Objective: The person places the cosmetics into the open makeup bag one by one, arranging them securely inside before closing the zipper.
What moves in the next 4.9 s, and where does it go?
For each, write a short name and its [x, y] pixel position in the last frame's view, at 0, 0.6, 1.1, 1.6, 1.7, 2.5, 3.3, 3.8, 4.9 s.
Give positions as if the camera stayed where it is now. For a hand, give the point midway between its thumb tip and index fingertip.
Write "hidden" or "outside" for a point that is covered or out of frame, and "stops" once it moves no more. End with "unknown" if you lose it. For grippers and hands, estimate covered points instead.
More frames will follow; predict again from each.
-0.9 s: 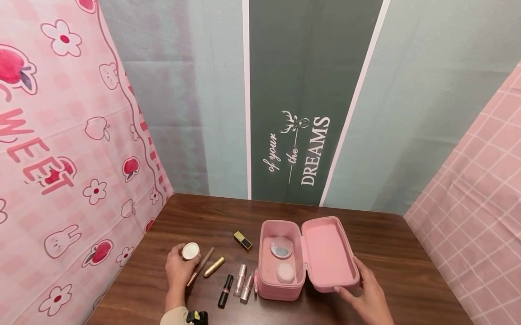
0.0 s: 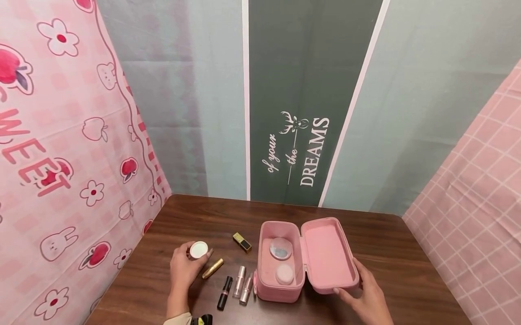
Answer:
small round white cosmetic jar: [199, 250] [204, 249] [215, 245] [222, 242] [226, 242] [243, 239] [257, 237] [267, 239] hidden
left hand: [204, 253] [209, 253] [220, 250] [228, 246] [230, 246] [248, 243] [263, 241] [269, 244] unknown

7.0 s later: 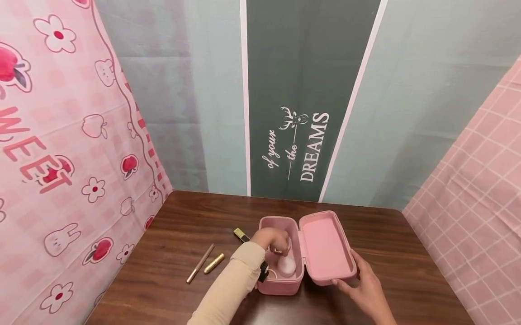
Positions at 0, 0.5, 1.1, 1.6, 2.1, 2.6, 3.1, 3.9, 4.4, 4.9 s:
left hand: [289, 257] [290, 251] [282, 249] [268, 242] [262, 244] [255, 254] [246, 269] [235, 287] [231, 284] [227, 269]

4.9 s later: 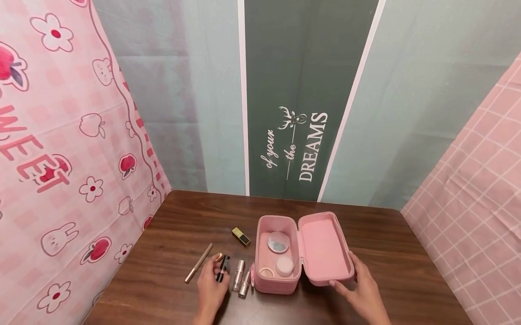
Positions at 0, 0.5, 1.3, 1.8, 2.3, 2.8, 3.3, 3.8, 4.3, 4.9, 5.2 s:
black lipstick: [223, 269] [225, 264] [235, 249] [249, 239] [255, 232] [258, 226] [260, 221] [262, 221] [268, 236] [269, 253] [269, 253]
left hand: [225, 269] [226, 263] [236, 249] [250, 242] [255, 235] [259, 229] [262, 224] [261, 222] [262, 222] [263, 223] [270, 231]

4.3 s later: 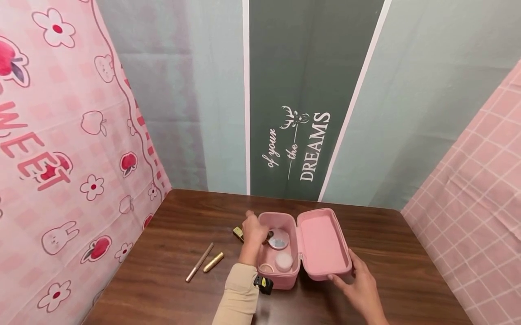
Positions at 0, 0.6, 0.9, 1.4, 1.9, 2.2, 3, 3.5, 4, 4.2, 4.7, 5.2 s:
black lipstick: [269, 236] [271, 253] stops
silver-pink lipstick: [246, 285] [246, 285] [246, 285] [246, 285] [246, 285] [246, 285] [246, 278] [247, 281] [245, 274] [244, 272] [239, 258] [241, 249]
silver-pink lipstick: [242, 272] [242, 272] [242, 272] [242, 272] [242, 272] [242, 272] [240, 272] [236, 267] [233, 257] stops
left hand: [264, 222] [265, 223] [272, 231] [267, 238] [258, 251] [255, 258] [249, 278] [253, 286] [248, 278] [247, 274] [242, 262] [242, 255]

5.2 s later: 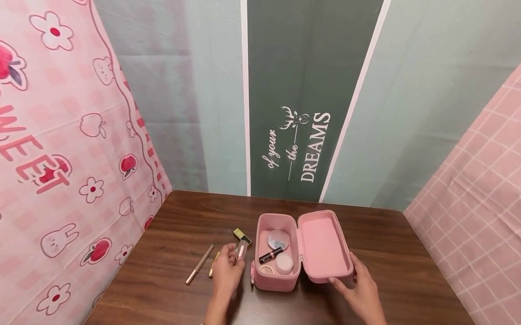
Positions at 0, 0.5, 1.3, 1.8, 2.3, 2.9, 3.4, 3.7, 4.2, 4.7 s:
silver-pink lipstick: [241, 251] [246, 240] [256, 229] [262, 224] [265, 221] [267, 221] hidden hidden hidden hidden
left hand: [242, 257] [248, 245] [257, 231] [260, 225] [266, 223] [269, 222] [268, 220] [268, 221] [279, 243] [274, 251]

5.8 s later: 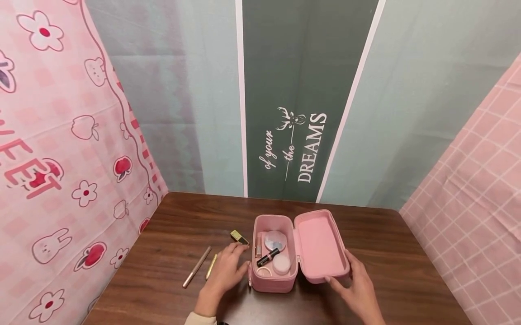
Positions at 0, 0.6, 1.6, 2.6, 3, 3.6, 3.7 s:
silver-pink lipstick: hidden [232, 257] [230, 253] [231, 249] [235, 244] [243, 238] [245, 237]
left hand: [252, 258] [242, 262] [233, 253] [232, 250] [236, 247] [241, 239] [243, 238]

